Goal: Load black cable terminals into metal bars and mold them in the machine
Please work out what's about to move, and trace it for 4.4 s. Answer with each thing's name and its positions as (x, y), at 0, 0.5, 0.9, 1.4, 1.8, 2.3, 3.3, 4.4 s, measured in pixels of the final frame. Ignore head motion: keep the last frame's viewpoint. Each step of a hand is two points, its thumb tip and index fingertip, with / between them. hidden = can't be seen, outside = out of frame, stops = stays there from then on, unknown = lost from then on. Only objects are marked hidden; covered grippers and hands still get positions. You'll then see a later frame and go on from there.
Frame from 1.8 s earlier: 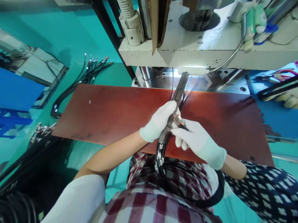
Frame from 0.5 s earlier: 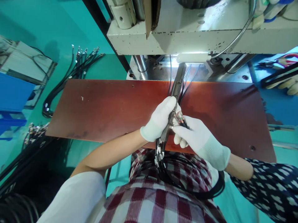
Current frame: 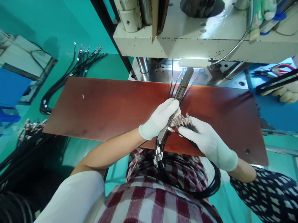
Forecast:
black cable bunch with bare terminals: (212, 189) (211, 186) (212, 186) (211, 183) (213, 185) (213, 185) (216, 185) (217, 185)
left hand: (180, 100)/(180, 115) (180, 102)/(179, 116) (183, 103)/(178, 117) (180, 100)/(176, 116) (181, 102)/(177, 117) (181, 101)/(177, 116) (182, 104)/(178, 118) (185, 107)/(175, 116)
right hand: (178, 128)/(180, 130) (173, 126)/(180, 132) (174, 126)/(178, 131) (181, 124)/(181, 124) (181, 118)/(188, 129) (176, 121)/(187, 128) (189, 119)/(194, 130) (179, 117)/(187, 123)

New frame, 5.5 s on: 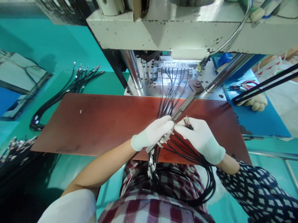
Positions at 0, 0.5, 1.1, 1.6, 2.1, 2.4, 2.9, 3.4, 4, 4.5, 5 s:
long metal bar: (173, 120) (173, 119) (174, 121) (176, 122) (173, 121) (173, 123) (173, 124) (174, 123) (174, 127) stops
left hand: (174, 123)/(169, 131) (173, 121)/(171, 129) (174, 123)/(172, 131) (177, 129)/(168, 132) (175, 123)/(170, 131) (176, 125)/(171, 133) (175, 125)/(172, 132) (175, 126)/(172, 132) (178, 127)/(171, 134) (177, 127)/(173, 134) (178, 129)/(175, 136)
right hand: (175, 125)/(183, 133) (184, 125)/(179, 124) (184, 125)/(184, 134) (180, 126)/(187, 137) unknown

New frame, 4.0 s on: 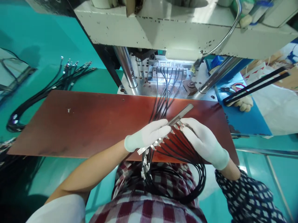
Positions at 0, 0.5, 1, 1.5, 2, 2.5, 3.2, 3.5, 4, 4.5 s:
black cable bunch with bare terminals: (199, 187) (201, 187) (202, 187) (200, 186) (197, 186) (195, 182) (192, 181) (191, 180) (188, 182) (183, 185)
right hand: (184, 126)/(178, 126) (193, 131)/(195, 127) (186, 122)/(185, 126) (184, 122)/(184, 127) (187, 123)/(188, 128) (185, 126)/(186, 127) (181, 128)/(182, 130) (180, 128)/(180, 129) (176, 132)/(177, 133) (171, 134)/(173, 140)

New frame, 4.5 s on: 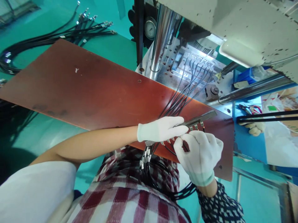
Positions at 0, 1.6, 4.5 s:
long metal bar: (182, 126) (179, 124) (202, 122)
black cable bunch with bare terminals: (188, 190) (174, 191) (228, 175)
black cable bunch with molded ends: (176, 104) (176, 104) (156, 144)
left hand: (189, 129)/(176, 132) (182, 129)/(175, 131) (180, 128)/(178, 137)
right hand: (183, 135)/(183, 142) (167, 142)/(168, 143) (174, 80)/(181, 87)

